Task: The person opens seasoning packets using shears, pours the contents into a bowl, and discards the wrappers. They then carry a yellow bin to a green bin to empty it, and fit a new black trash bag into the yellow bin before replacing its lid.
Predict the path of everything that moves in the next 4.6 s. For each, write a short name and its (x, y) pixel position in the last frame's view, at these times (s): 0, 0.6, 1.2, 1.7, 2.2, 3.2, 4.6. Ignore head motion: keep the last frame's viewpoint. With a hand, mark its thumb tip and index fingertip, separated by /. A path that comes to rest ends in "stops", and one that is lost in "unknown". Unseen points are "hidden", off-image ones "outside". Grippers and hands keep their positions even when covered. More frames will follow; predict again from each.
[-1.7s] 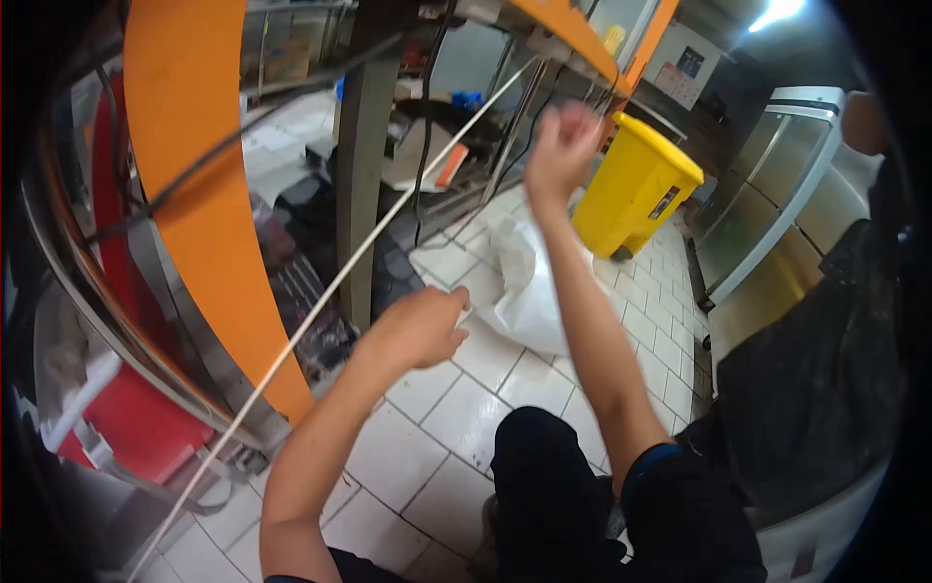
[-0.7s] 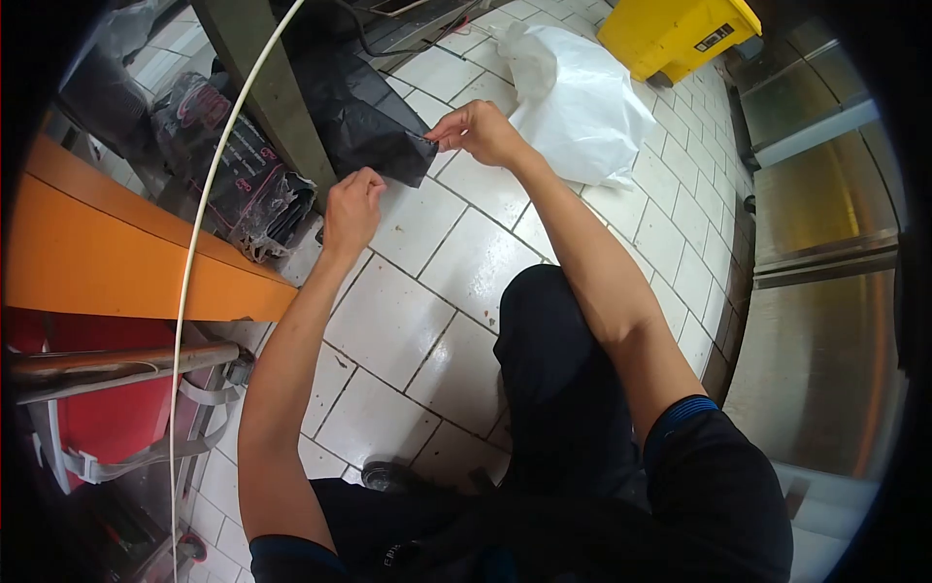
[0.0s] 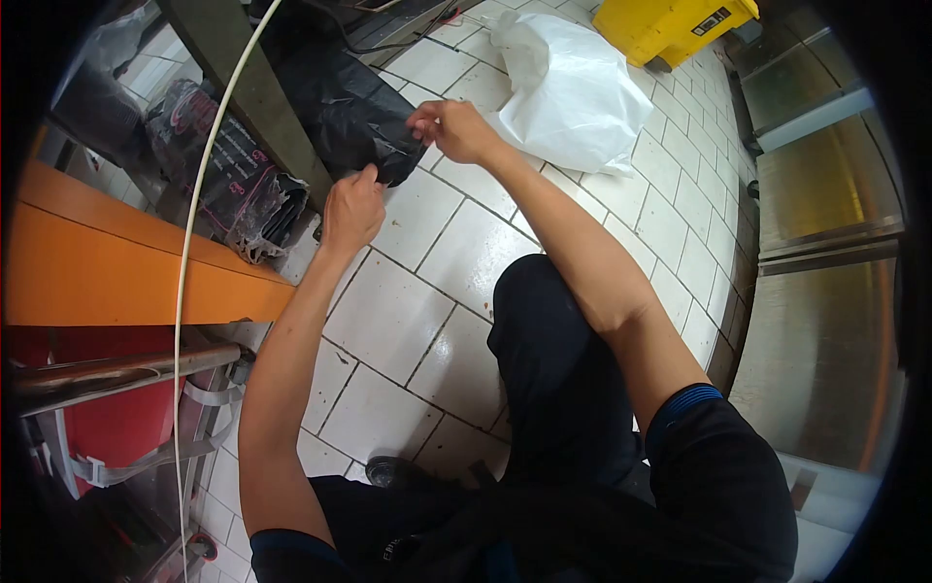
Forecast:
black trash bag: (364, 124) (369, 129) (372, 100) (375, 99) (375, 97) (386, 78) (741, 476)
left hand: (379, 181)/(371, 182) (375, 193)/(362, 197) (406, 129)/(385, 127) (405, 122)/(393, 128) (410, 124)/(395, 118) (428, 90)/(361, 81) (424, 183)/(380, 110)
right hand: (418, 128)/(415, 130) (419, 109)/(425, 132) (408, 73)/(416, 78) (410, 80)/(426, 84) (428, 76)/(428, 81) (442, 56)/(428, 38) (858, 417)/(849, 412)

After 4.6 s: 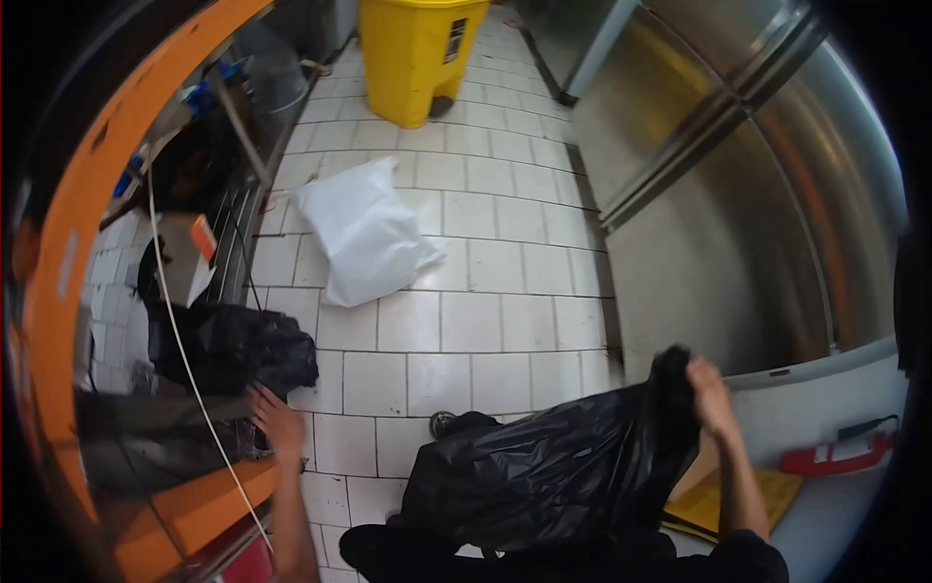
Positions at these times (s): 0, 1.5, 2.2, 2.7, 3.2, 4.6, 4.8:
yellow pedal bin with hinged lid: (418, 55) (418, 55) (473, 25) outside outside outside outside
black trash bag: (553, 463) outside (516, 8) outside outside outside outside
left hand: (305, 403)/(265, 388) outside/(388, 20) outside outside outside outside outside
right hand: (689, 365)/(690, 353) outside outside/(534, 5) outside outside outside outside

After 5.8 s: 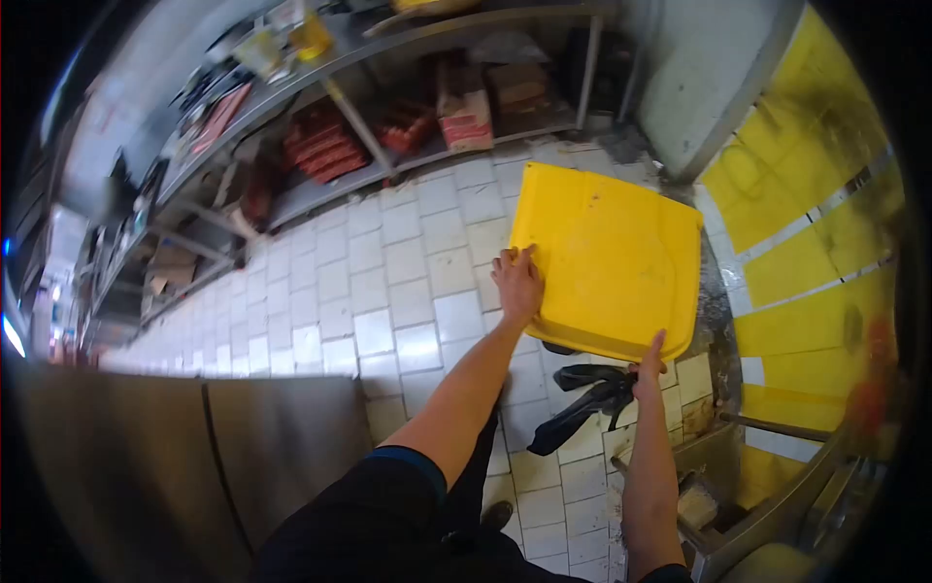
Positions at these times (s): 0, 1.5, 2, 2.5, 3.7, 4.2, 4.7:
yellow pedal bin with hinged lid: (609, 262) (655, 144) stops
black trash bag: (585, 401) (431, 105) (277, 259) (246, 275) (129, 226) (147, 220) (319, 142)
left hand: (528, 260)/(531, 243) (418, 128)/(425, 128) (252, 287)/(260, 295) (230, 297)/(232, 305) (142, 221)/(136, 229) (213, 180)/(221, 198) (422, 40)/(444, 63)
right hand: (661, 324)/(651, 348) (432, 66)/(428, 78) (243, 137)/(245, 143) (178, 118)/(179, 121) (124, 213)/(114, 229) (79, 258)/(102, 268) (176, 399)/(205, 390)

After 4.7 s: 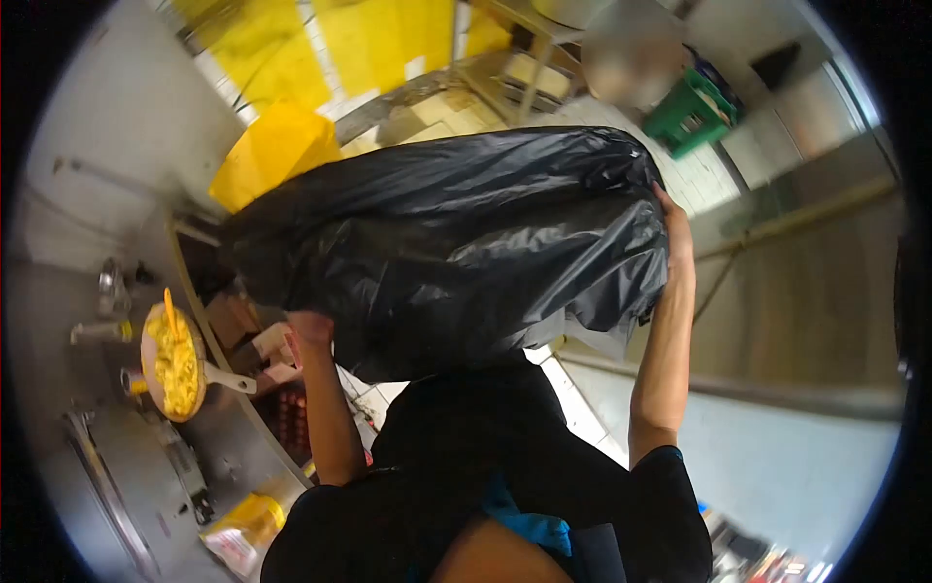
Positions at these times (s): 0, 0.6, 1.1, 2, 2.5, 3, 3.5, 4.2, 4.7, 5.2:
black trash bag: (459, 248) (432, 138) (323, 135) (256, 181) (223, 329) (226, 197) (208, 170) (189, 186) (251, 143) (224, 133)
left hand: (284, 278)/(306, 256) (343, 199)/(347, 201) (299, 184)/(301, 185) (283, 165)/(270, 181) (176, 453)/(177, 473) (200, 328)/(195, 372) (202, 203)/(193, 216) (214, 195)/(205, 213) (292, 144)/(282, 151) (268, 112)/(261, 126)
right hand: (658, 184)/(639, 180) (504, 38)/(491, 47) (376, 53)/(373, 49) (273, 165)/(282, 164) (300, 153)/(316, 166) (236, 159)/(225, 160) (218, 154)/(212, 156) (217, 162)/(210, 157) (268, 138)/(262, 144) (229, 114)/(238, 115)

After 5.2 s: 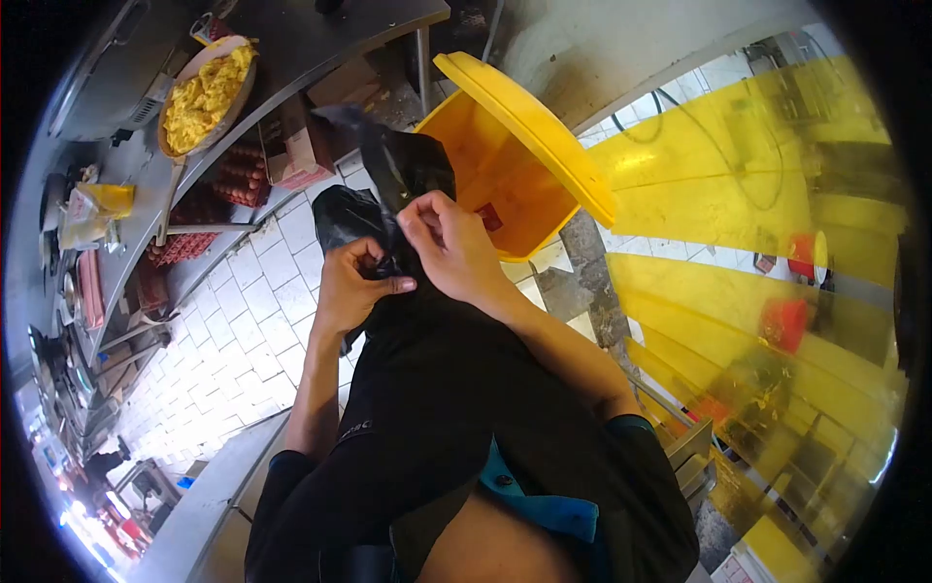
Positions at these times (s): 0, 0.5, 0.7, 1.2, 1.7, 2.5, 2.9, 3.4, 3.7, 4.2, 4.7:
black trash bag: (382, 197) (372, 185) (389, 214) (406, 290) (294, 283) (495, 215) (473, 184) (460, 164) (451, 152) (446, 153) (441, 155)
left hand: (411, 278)/(382, 270) (217, 279)/(208, 264) (269, 257)/(266, 228) (326, 278)/(308, 200) (171, 290)/(162, 265) (421, 249)/(433, 235) (484, 198)/(490, 180) (479, 159)/(483, 149) (422, 149)/(423, 138) (382, 155)/(378, 153) (408, 149)/(402, 134)
right hand: (399, 218)/(417, 220) (574, 204)/(579, 193) (525, 232)/(529, 185) (474, 240)/(469, 194) (421, 197)/(415, 176) (498, 218)/(510, 208) (508, 209)/(515, 205) (545, 247)/(549, 245) (555, 272)/(558, 270) (535, 266)/(538, 264) (541, 260)/(545, 259)

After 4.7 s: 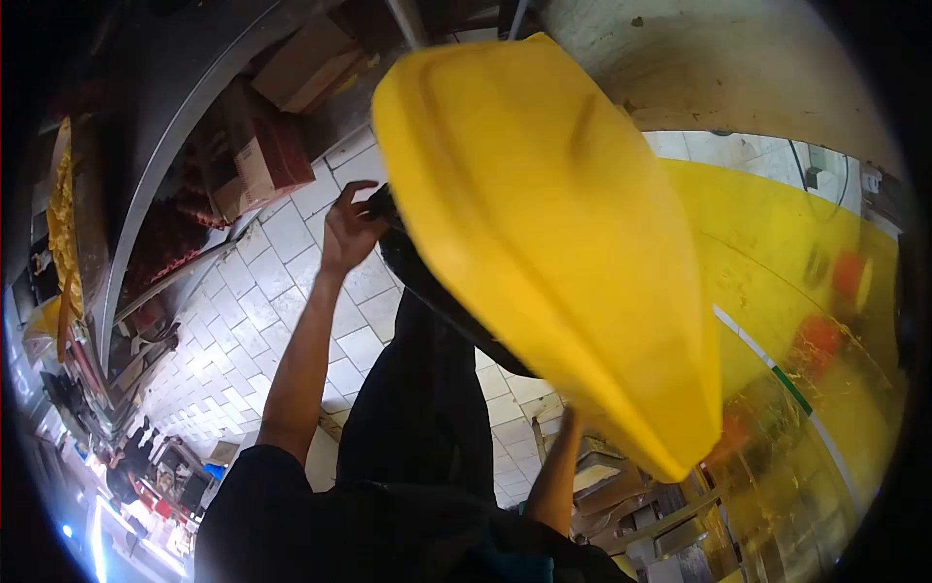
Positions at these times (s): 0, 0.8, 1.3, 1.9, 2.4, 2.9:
black trash bag: (437, 299) (463, 249) (464, 256) (493, 281) (492, 304) (466, 344)
left hand: (390, 209)/(378, 177) (425, 183)/(386, 138) (441, 143)/(432, 112) (409, 371)/(409, 365) (497, 311)/(490, 283) (359, 422)/(360, 418)
right hand: (587, 356)/(593, 348) (490, 190)/(485, 185) (473, 237)/(471, 229) (580, 345)/(585, 341) (624, 326)/(617, 335) (493, 452)/(493, 433)

